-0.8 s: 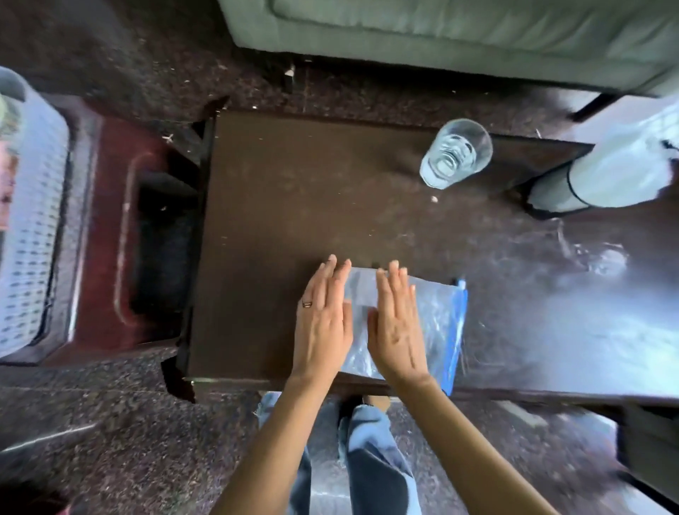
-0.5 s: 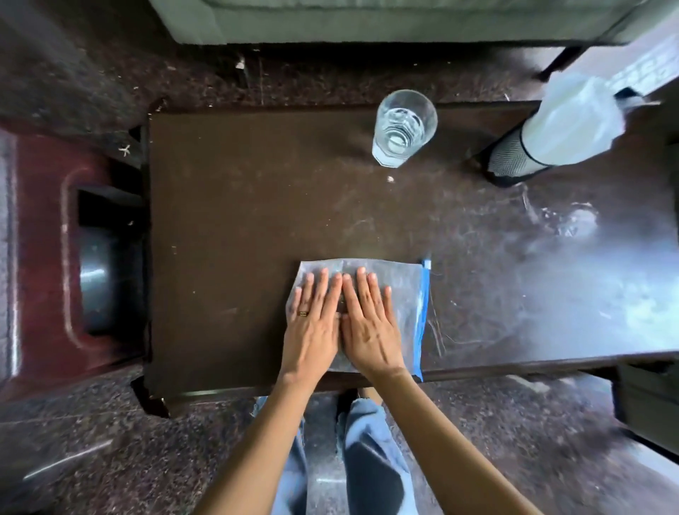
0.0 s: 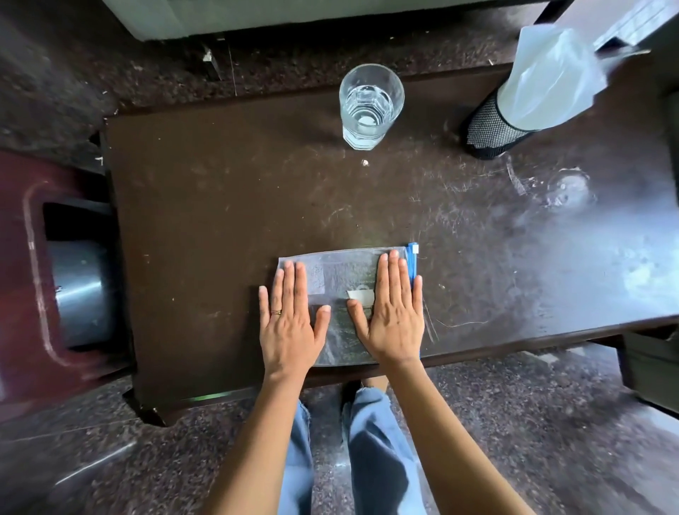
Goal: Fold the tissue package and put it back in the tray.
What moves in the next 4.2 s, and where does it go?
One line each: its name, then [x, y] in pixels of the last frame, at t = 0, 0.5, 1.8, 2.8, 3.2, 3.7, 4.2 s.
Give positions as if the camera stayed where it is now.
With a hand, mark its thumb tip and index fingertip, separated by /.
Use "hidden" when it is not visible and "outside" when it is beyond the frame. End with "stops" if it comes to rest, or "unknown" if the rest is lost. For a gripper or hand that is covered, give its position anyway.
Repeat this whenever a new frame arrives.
clear plastic tissue pouch with blue zipper: [348, 306] [348, 306] [402, 305] [404, 294] [409, 292] [288, 223] outside
left hand: [322, 305]/[293, 268] [293, 310]/[255, 291] [433, 290]/[410, 254] [423, 271]/[413, 236] [425, 268]/[416, 239] [251, 198]/[262, 195] outside
right hand: [355, 297]/[387, 260] [376, 315]/[387, 275] [433, 296]/[425, 279] [449, 269]/[454, 272] [442, 295]/[456, 313] [307, 235]/[302, 236] [9, 252]/[32, 233]

